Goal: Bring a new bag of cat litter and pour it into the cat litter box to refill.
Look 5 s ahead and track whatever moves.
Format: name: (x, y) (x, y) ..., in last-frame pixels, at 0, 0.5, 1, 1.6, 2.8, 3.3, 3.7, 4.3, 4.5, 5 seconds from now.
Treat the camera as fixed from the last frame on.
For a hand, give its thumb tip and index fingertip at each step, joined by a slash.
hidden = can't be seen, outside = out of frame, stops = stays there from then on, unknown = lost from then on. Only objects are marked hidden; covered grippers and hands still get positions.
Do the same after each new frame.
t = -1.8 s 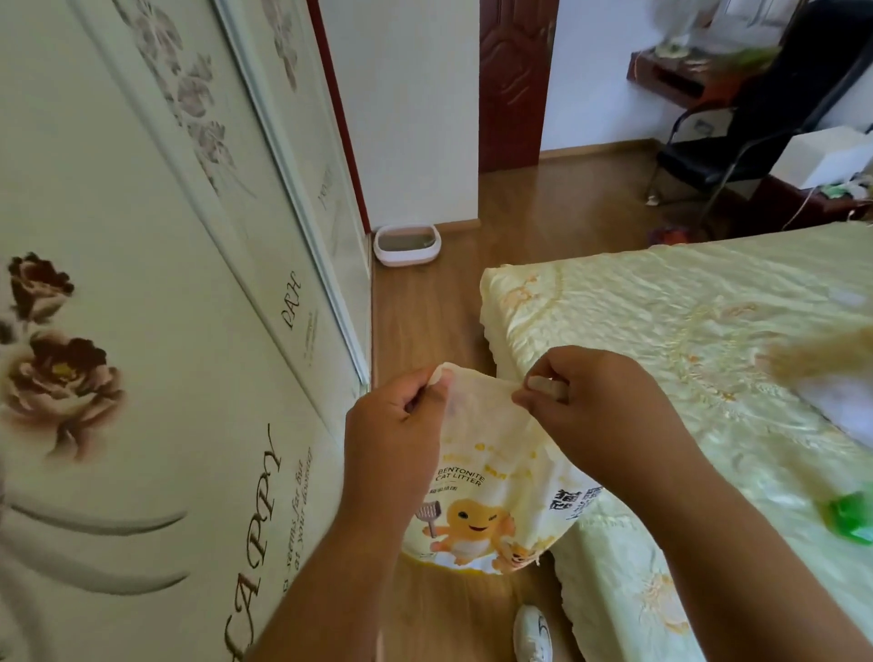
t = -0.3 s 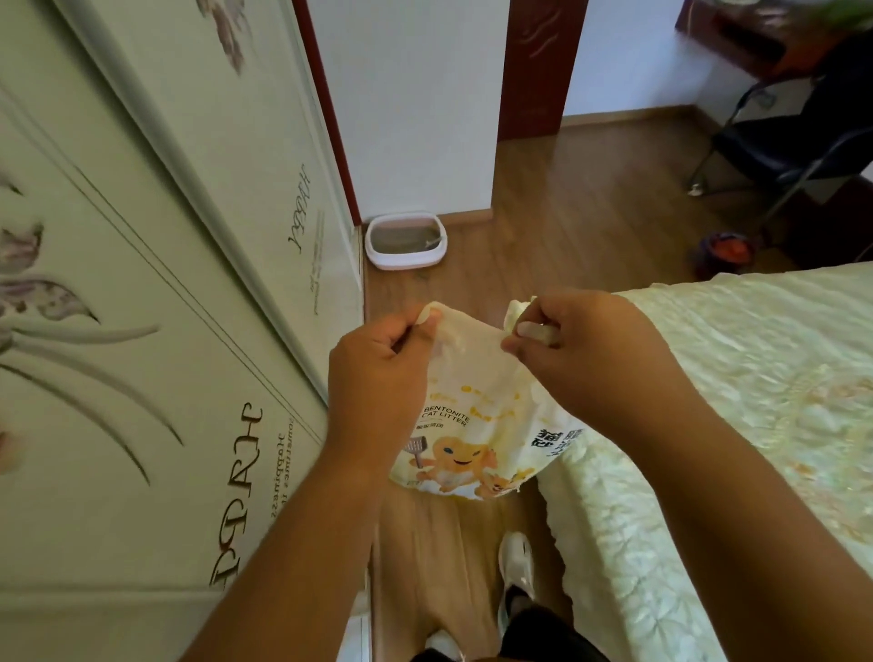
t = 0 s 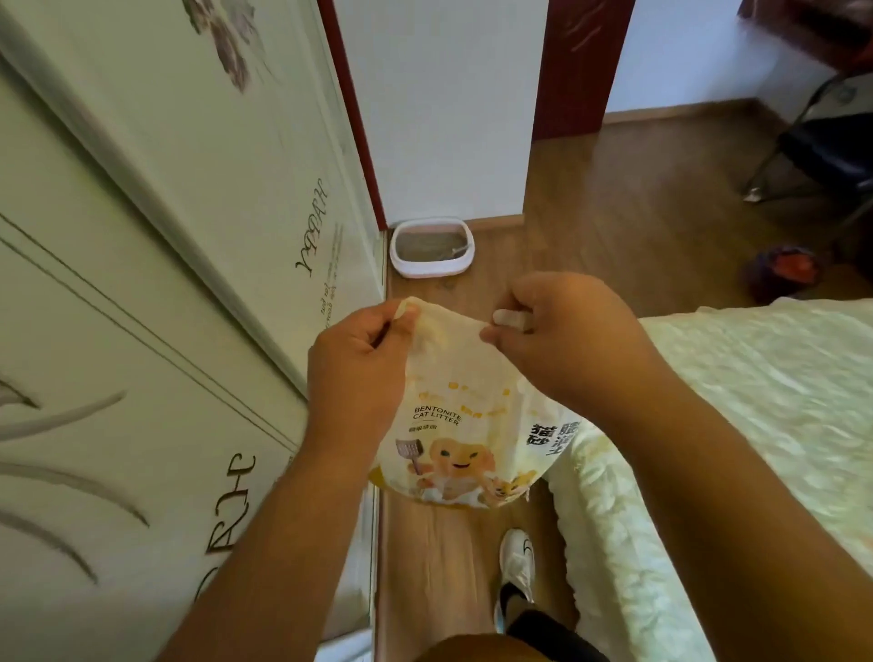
yellow and white cat litter bag: (461, 410) (490, 251) (461, 191) (432, 135) (434, 111) (434, 148) (442, 184) (443, 232) stops
left hand: (408, 302)/(425, 303) (439, 187)/(452, 183) (428, 132)/(439, 130) (412, 98)/(417, 92) (418, 95)/(421, 97) (422, 137)/(425, 142) (430, 178)/(431, 185) (433, 224)/(434, 227) (430, 221)/(432, 223) (430, 216)/(430, 215)
right hand: (484, 326)/(501, 338) (497, 196)/(509, 203) (474, 139)/(483, 144) (448, 107)/(455, 112) (441, 92)/(445, 94) (447, 136)/(448, 142) (453, 175)/(450, 179) (451, 222)/(450, 223) (450, 225)/(449, 225) (447, 220)/(444, 208)

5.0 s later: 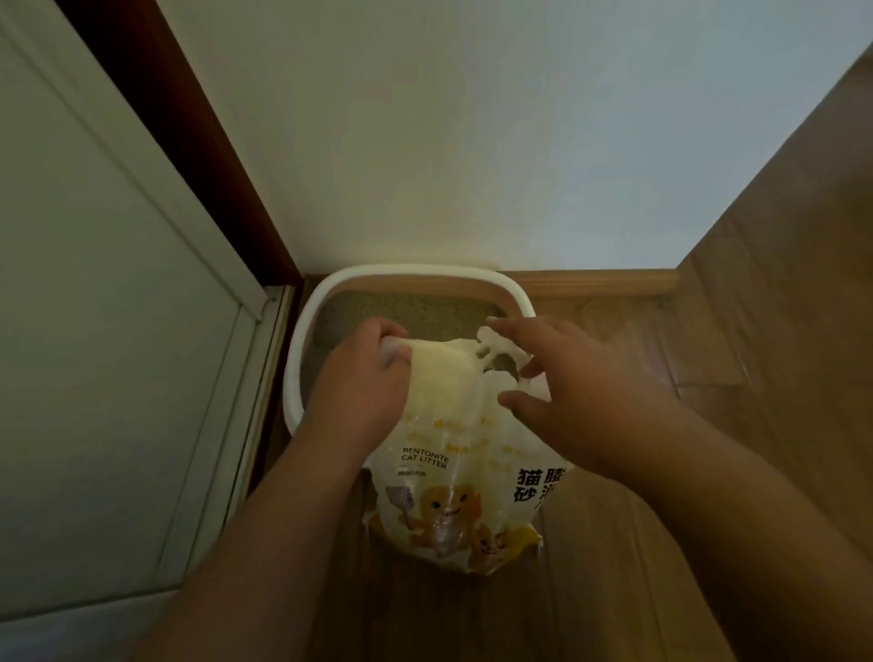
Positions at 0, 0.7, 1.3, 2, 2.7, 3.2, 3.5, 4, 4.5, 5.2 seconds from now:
yellow and white cat litter bag: (457, 453) (497, 459) (493, 457) (487, 465) (489, 477) (495, 471) (493, 472) (472, 473) (499, 470) (437, 417)
left hand: (405, 338)/(410, 325) (538, 396)/(525, 355) (553, 390)/(541, 369) (540, 394)/(564, 383) (562, 406)/(550, 384) (538, 398)/(540, 387) (528, 385)/(536, 386) (547, 385)/(526, 415) (530, 315)/(505, 348) (505, 242)/(473, 290)
right hand: (494, 394)/(483, 313) (558, 402)/(556, 360) (549, 397)/(538, 351) (554, 390)/(521, 324) (556, 379)/(544, 357) (556, 376)/(539, 362) (560, 380)/(544, 359) (581, 398)/(551, 368) (558, 472)/(537, 377) (529, 475)/(521, 399)

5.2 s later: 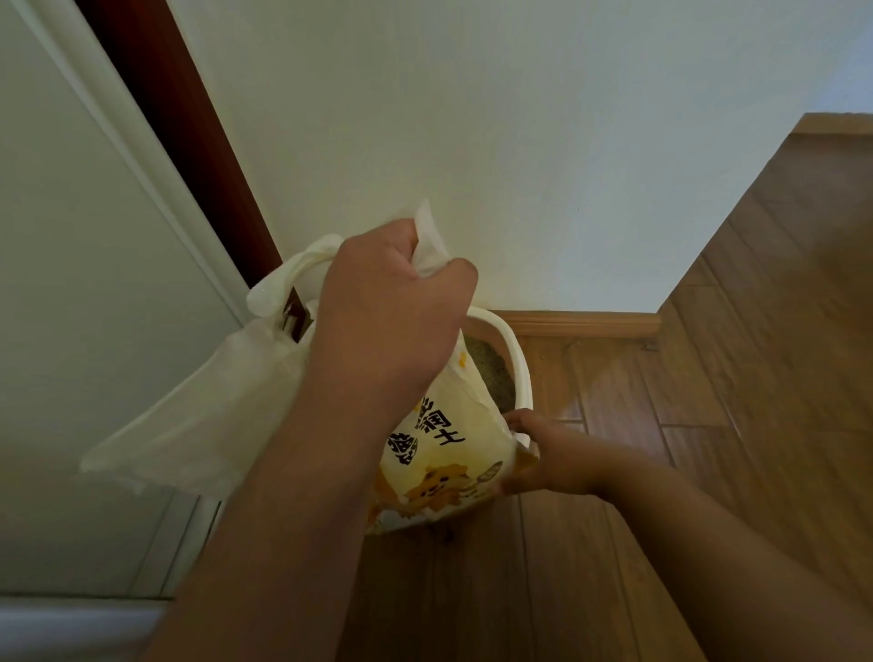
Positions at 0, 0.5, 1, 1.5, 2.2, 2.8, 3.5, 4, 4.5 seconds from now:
yellow and white cat litter bag: (409, 423) (390, 402) (434, 336) (471, 343) (481, 381) (479, 391) (482, 392) (491, 395) (503, 398)
left hand: (458, 260)/(424, 293) (420, 228)/(389, 258) (447, 146)/(422, 151) (444, 190)/(431, 187) (449, 252)/(433, 262) (395, 258)/(404, 269) (391, 270)/(395, 283) (388, 281)/(390, 291) (398, 284)/(399, 293)
right hand: (500, 493)/(498, 423) (458, 489)/(464, 428) (541, 394)/(548, 386) (577, 391)/(584, 393) (586, 406)/(575, 365) (583, 407)/(591, 415) (585, 397)/(591, 403) (584, 392)/(593, 400) (598, 384)/(611, 392)

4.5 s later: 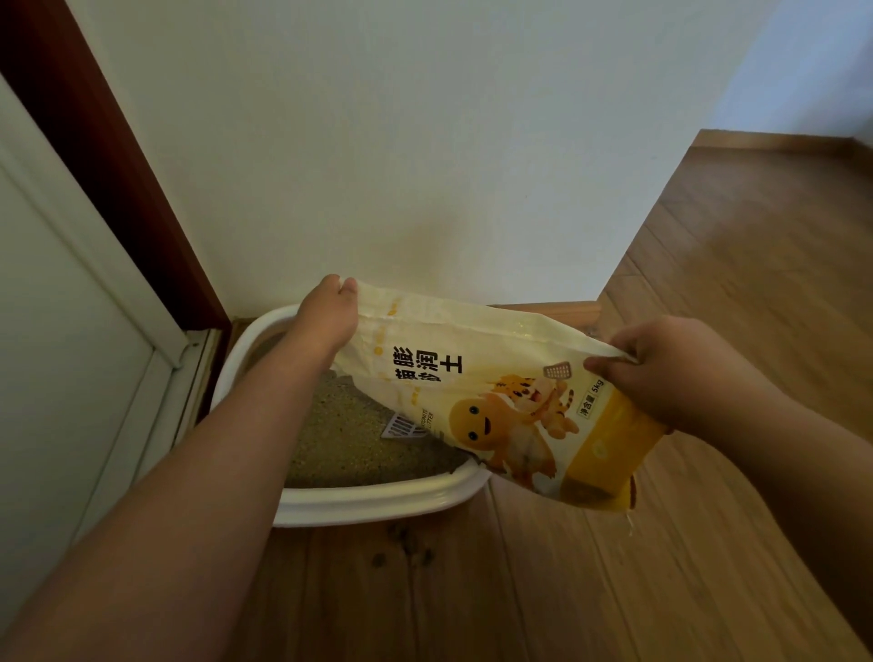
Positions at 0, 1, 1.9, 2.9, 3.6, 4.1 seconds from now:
yellow and white cat litter bag: (480, 389) (501, 388) (510, 390) (497, 391) (456, 384) (464, 390)
left hand: (348, 276)/(348, 289) (364, 277)/(361, 291) (367, 282)/(364, 290) (355, 289)/(355, 292) (367, 241)/(379, 252) (390, 221)/(401, 233)
right hand: (587, 358)/(596, 367) (611, 347)/(616, 354) (610, 341)/(622, 346) (593, 344)/(605, 349) (550, 389)/(565, 394) (574, 415)/(584, 409)

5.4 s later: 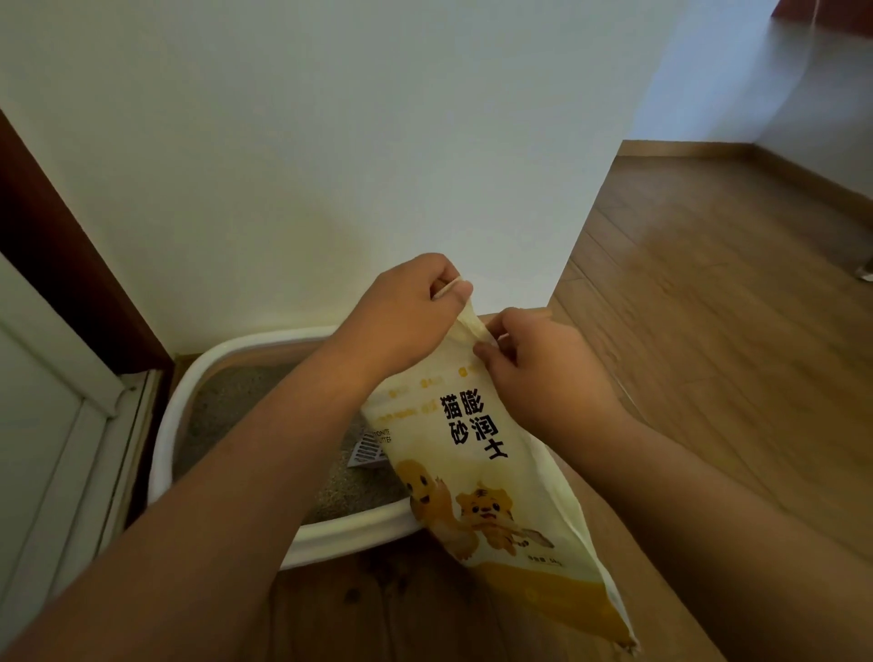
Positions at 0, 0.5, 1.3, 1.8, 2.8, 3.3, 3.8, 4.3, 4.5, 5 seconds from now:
yellow and white cat litter bag: (484, 464) (488, 455) (499, 436) (507, 420) (519, 398) (535, 387) (540, 400) (544, 393) (556, 391) (554, 386)
left hand: (468, 277)/(462, 291) (361, 331)/(375, 335) (362, 338)/(367, 350) (380, 324)/(379, 339) (430, 349)/(417, 333) (452, 345)/(438, 332) (467, 340)/(460, 326) (481, 339)/(472, 319) (501, 360)/(491, 331) (561, 400)/(516, 366)
right hand: (480, 338)/(481, 335) (504, 332)/(502, 332) (536, 319)/(532, 329) (584, 307)/(572, 313) (608, 312)/(595, 325) (639, 329)/(622, 313) (642, 346)/(627, 336) (636, 323)/(624, 328) (630, 322)/(624, 335) (585, 395)/(581, 375)

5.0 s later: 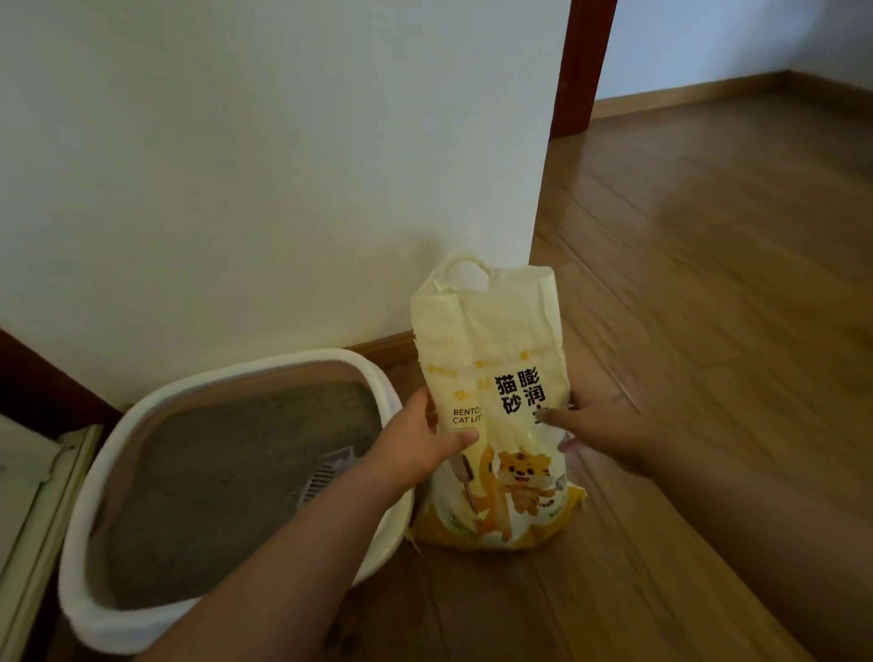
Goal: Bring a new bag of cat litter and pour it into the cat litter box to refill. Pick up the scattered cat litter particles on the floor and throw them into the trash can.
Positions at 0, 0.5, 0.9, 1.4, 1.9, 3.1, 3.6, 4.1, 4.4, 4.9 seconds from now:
yellow and white cat litter bag: (494, 407) (484, 401) (472, 349) (444, 300) (446, 297) (454, 295) stops
left hand: (489, 429)/(451, 386) (436, 409)/(426, 394) (412, 351)/(412, 345) (375, 300)/(383, 306) (370, 294)/(374, 299) (281, 437)/(281, 407) (244, 542)/(238, 508) (168, 641)/(204, 599) (131, 660)/(182, 607) (117, 652)/(171, 595)
right hand: (536, 413)/(534, 387) (567, 388)/(561, 389) (562, 319)/(563, 330) (510, 272)/(506, 285) (521, 289)/(515, 267) (386, 383)/(397, 346) (319, 527)/(335, 476) (323, 632)/(329, 625) outside/(351, 642) (302, 647)/(294, 637)

